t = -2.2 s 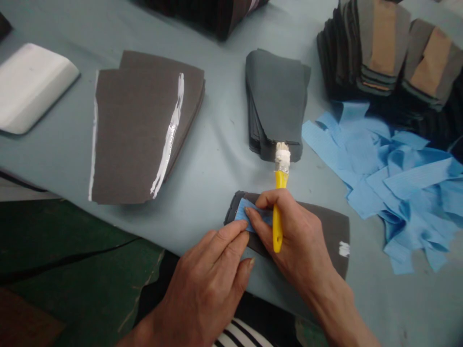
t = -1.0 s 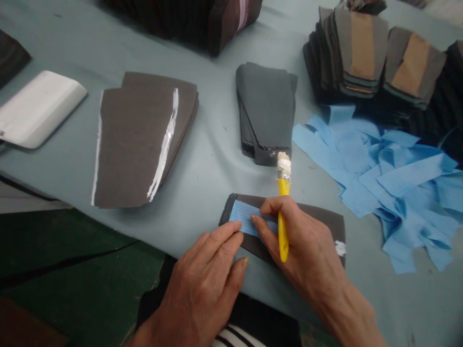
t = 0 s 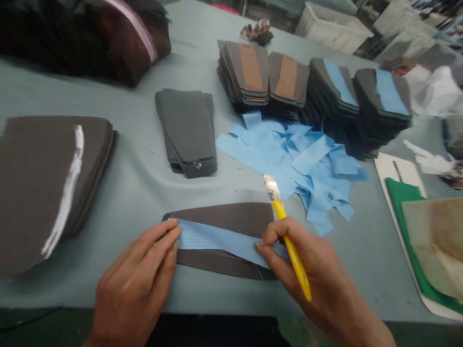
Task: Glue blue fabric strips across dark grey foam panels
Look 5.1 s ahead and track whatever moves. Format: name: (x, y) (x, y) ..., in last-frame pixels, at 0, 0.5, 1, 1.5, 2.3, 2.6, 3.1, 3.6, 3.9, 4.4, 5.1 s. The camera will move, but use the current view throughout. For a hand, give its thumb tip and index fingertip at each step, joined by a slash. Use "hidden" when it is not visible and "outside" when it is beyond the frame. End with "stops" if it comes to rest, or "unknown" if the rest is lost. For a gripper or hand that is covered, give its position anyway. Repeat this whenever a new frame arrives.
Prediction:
yellow-handled glue brush: (285, 231) (327, 235) (274, 239) (230, 247) (310, 235) (336, 232) (338, 218) (263, 180) (231, 166) (230, 159) (237, 148)
blue fabric strip: (223, 242) (224, 235) (228, 234) (220, 233) (225, 233) (228, 234) (233, 235) (216, 235) (223, 236) stops
right hand: (262, 243)/(267, 251) (300, 238)/(308, 245) (246, 252)/(244, 255) (196, 272)/(208, 254) (266, 237)/(286, 233) (287, 231)/(302, 226) (284, 218)/(299, 214) (238, 189)/(243, 187) (218, 174)/(217, 175) (212, 167)/(215, 162) (212, 166)/(216, 160)

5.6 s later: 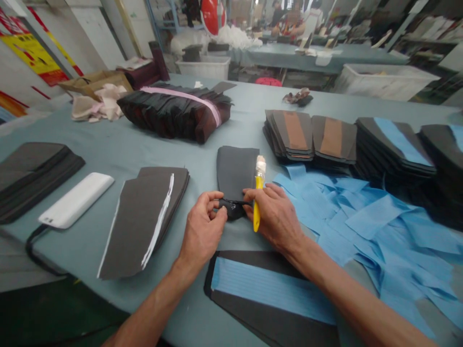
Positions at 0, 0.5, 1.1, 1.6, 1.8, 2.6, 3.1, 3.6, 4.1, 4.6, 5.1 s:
yellow-handled glue brush: (258, 192) (259, 185) (277, 185) (288, 180) (288, 181) (285, 182) (270, 197) (269, 200) (255, 169) (273, 159) (343, 165)
dark grey panel with reddish-brown leather face: (238, 173) (237, 168) (240, 168) (242, 169) (243, 170) (245, 175) (242, 176) (241, 177) (238, 178) (245, 178) (275, 185)
left hand: (226, 209)/(223, 197) (221, 209)/(217, 196) (215, 196)/(210, 191) (204, 192)/(197, 185) (204, 197)/(196, 184) (233, 193)/(239, 199) (235, 196)/(245, 202) (232, 201)/(238, 205) (236, 200)/(237, 208) (230, 201)/(234, 203) (231, 211)/(224, 177)
right hand: (250, 201)/(244, 201) (242, 192)/(245, 186) (259, 195)/(262, 188) (263, 195)/(267, 185) (264, 197)/(266, 186) (263, 197)/(268, 193) (255, 206)/(256, 205) (254, 209)/(251, 204) (238, 184)/(242, 175) (256, 168)/(258, 161) (298, 172)/(316, 159)

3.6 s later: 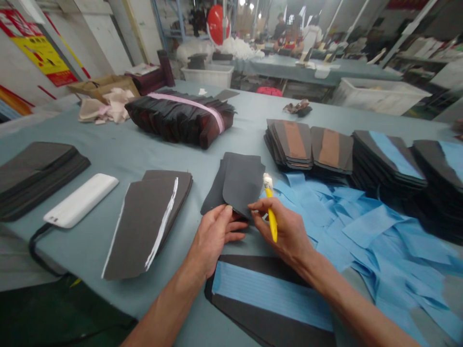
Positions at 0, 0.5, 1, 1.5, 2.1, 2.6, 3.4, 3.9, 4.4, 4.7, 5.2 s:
yellow-handled glue brush: (271, 206) (257, 176) (275, 166) (340, 176) (367, 223) (395, 262) (399, 342) outside outside outside outside
dark grey panel with reddish-brown leather face: (243, 183) (240, 183) (245, 183) (276, 194) (329, 262) (316, 222) (294, 341) outside (311, 257) (288, 289) (316, 278)
left hand: (234, 206)/(241, 210) (239, 205)/(239, 213) (232, 206)/(236, 207) (235, 216)/(230, 183) (341, 247)/(342, 250) (334, 195)/(302, 195) (225, 309)/(219, 323) (228, 307)/(225, 325) (225, 259)/(234, 257) (216, 270)/(229, 267) (226, 252)/(231, 241)
right hand: (255, 215)/(253, 210) (240, 190)/(244, 181) (258, 174)/(260, 168) (299, 181)/(316, 170) (337, 226)/(329, 212) (343, 252)/(356, 247) (345, 316)/(367, 325) (356, 317)/(380, 328) unknown

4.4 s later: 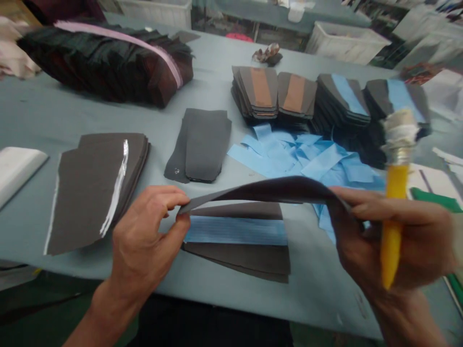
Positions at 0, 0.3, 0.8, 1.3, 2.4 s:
yellow-handled glue brush: (349, 241) (355, 241) (380, 206) (324, 246) (325, 253)
dark grey panel with reddish-brown leather face: (264, 191) (248, 224) (267, 206) (245, 236) (243, 236)
left hand: (183, 210)/(191, 206) (181, 224)/(193, 218) (185, 204)/(189, 193) (181, 222)/(195, 215) (188, 227)/(190, 227)

